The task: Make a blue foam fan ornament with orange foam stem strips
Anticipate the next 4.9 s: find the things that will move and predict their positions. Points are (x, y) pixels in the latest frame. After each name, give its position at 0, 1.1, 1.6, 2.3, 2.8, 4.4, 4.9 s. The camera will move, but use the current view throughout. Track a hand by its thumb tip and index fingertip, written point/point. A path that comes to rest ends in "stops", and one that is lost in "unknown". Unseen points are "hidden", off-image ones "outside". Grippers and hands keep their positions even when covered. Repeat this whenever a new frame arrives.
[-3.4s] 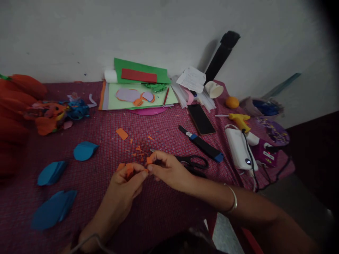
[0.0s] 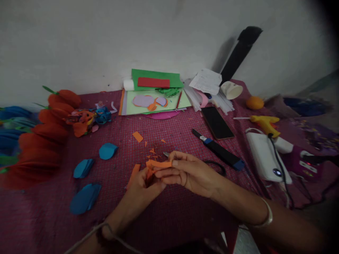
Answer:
bunch of orange foam strips: (157, 167) (97, 155) (102, 150) (82, 153) (91, 151) (95, 151) (109, 152)
wide orange foam strip: (133, 175) (133, 175) (133, 175) (142, 179) hidden hidden hidden
black-handled scissors: (204, 164) (176, 161) (187, 155) (198, 160) stops
left hand: (165, 183)/(163, 178) (112, 147)/(107, 163) (119, 149)/(122, 148) (103, 149)/(106, 149) (112, 151)/(114, 149) (115, 151)/(117, 150) unknown
right hand: (170, 163)/(171, 162) (173, 168)/(171, 161) (186, 156)/(181, 151) (141, 176)/(142, 179) (158, 141)/(161, 142) (147, 143)/(147, 146) (149, 151)/(146, 154)

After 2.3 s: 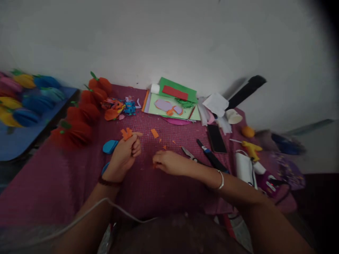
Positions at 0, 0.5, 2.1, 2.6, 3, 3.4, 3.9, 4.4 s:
bunch of orange foam strips: (127, 134) (131, 134) (133, 135) (139, 138) (144, 140) (147, 142) (149, 142) (144, 140)
right hand: (158, 162)/(158, 164) (172, 140)/(173, 142) (164, 139)/(163, 141) (166, 146)/(161, 147) (168, 145)/(162, 150) (168, 150)/(167, 151) (165, 148)/(164, 149) (170, 137)/(168, 136)

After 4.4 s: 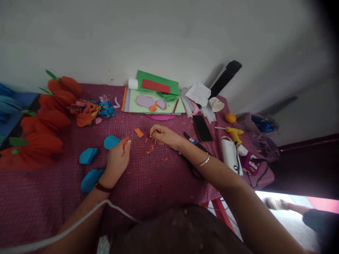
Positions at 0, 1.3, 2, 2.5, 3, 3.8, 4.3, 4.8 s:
bunch of orange foam strips: (126, 144) (149, 162) (164, 158) (163, 154) (162, 150) (156, 154) (164, 157) (169, 153)
thin white stick: hidden hidden hidden hidden hidden hidden (169, 137) (176, 133)
red pencil: (176, 105) (176, 105) (176, 105) (176, 105) (176, 105) (171, 107) (166, 108) (166, 108)
left hand: (130, 142)/(133, 144) (160, 166)/(153, 176) (176, 165)/(168, 170) (166, 162)/(161, 172) (168, 145)/(163, 150) (160, 147)/(154, 152) (167, 155)/(161, 157) (162, 174)/(157, 175)
right hand: (154, 136)/(151, 136) (148, 161)/(143, 166) (166, 157)/(168, 159) (173, 143)/(174, 146) (172, 131)/(171, 132) (173, 106)/(175, 104) (170, 147)/(169, 150) (175, 141)/(179, 146)

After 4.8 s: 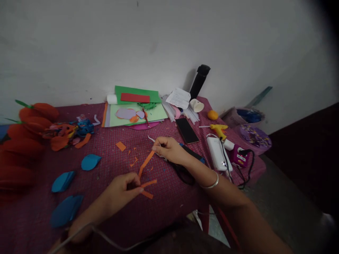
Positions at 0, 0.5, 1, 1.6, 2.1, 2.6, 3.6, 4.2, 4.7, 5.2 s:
bunch of orange foam strips: (147, 162) (137, 175) (138, 173) (139, 171) (137, 174) (137, 175) (140, 178) (139, 177) (146, 176) (143, 178)
thin white stick: (152, 140) (151, 146) (144, 162) (144, 164) (144, 165) hidden hidden hidden hidden hidden
left hand: (144, 186)/(139, 189) (143, 166)/(141, 168) (140, 165)/(141, 167) (141, 165)/(142, 167) (141, 165)/(140, 170) (142, 166)/(141, 171) (144, 169)/(141, 173) (140, 167)/(138, 172) (145, 167)/(143, 177) (144, 170)/(142, 177)
right hand: (151, 148)/(157, 152) (150, 153)/(143, 147) (148, 162)/(146, 165) (147, 165)/(139, 163) (147, 166)/(137, 166) (148, 168)/(140, 167) (146, 169)/(143, 171) (145, 171)/(140, 170) (150, 167)/(148, 171) (147, 170)/(144, 172)

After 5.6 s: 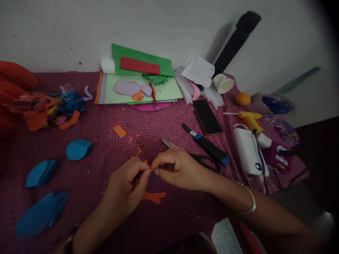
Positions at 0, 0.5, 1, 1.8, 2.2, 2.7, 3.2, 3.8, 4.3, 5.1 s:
bunch of orange foam strips: (150, 170) (150, 180) (152, 177) (149, 172) (149, 179) (148, 177) stops
left hand: (148, 171)/(148, 180) (149, 166)/(146, 177) (154, 175)/(150, 183) (149, 170)/(148, 182) (149, 166)/(145, 181) (149, 168)/(146, 184) (151, 168)/(144, 182) (146, 163)/(143, 180) (149, 168)/(143, 179) (148, 166)/(143, 182)

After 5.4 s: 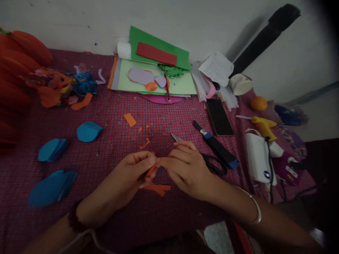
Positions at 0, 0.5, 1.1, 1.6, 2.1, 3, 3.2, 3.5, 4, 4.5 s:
bunch of orange foam strips: (153, 169) (155, 173) (156, 175) (156, 182) (157, 164) (162, 163) (162, 163) (163, 164) (160, 171) (162, 168)
thin white stick: hidden (163, 165) (162, 168) (163, 177) (178, 162) (180, 160) (181, 160) (182, 160) (176, 173) (182, 166)
left hand: (159, 157)/(152, 172) (160, 164)/(154, 177) (160, 168)/(155, 179) (157, 178)/(149, 190) (157, 155)/(156, 164) (160, 166)/(164, 162) (160, 166)/(164, 162) (160, 166)/(164, 164) (167, 179)/(158, 174) (149, 168)/(147, 176)
right hand: (167, 164)/(157, 163) (167, 163)/(165, 167) (167, 167)/(170, 171) (172, 170)/(175, 180) (156, 170)/(163, 170) (163, 165)/(170, 170) (163, 166)/(171, 169) (164, 166)/(172, 171) (164, 177)/(171, 178) (170, 170)/(175, 173)

